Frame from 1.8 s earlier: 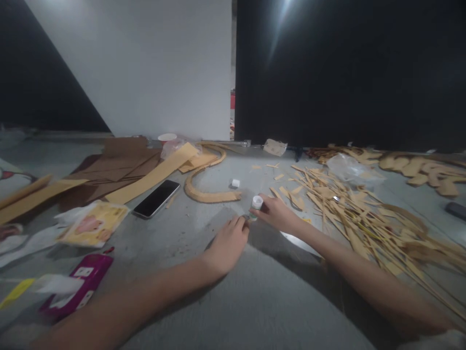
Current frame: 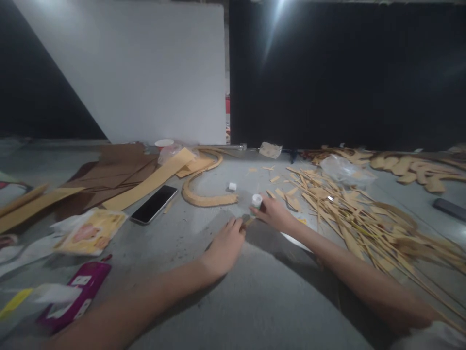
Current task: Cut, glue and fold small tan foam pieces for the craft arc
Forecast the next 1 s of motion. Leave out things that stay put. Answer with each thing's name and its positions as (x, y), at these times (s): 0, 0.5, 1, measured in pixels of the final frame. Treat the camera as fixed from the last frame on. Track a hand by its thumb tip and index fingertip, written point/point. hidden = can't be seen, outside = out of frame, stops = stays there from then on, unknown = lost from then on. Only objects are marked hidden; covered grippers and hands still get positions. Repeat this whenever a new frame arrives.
small white glue bottle with green label: (256, 203) (275, 185) (270, 194)
small tan foam piece: (246, 222) (242, 219) (241, 213)
left hand: (237, 237)/(244, 238) (233, 228)/(236, 228) (241, 219)/(244, 221)
right hand: (251, 205)/(257, 206) (268, 184)/(271, 187) (262, 194)/(263, 194)

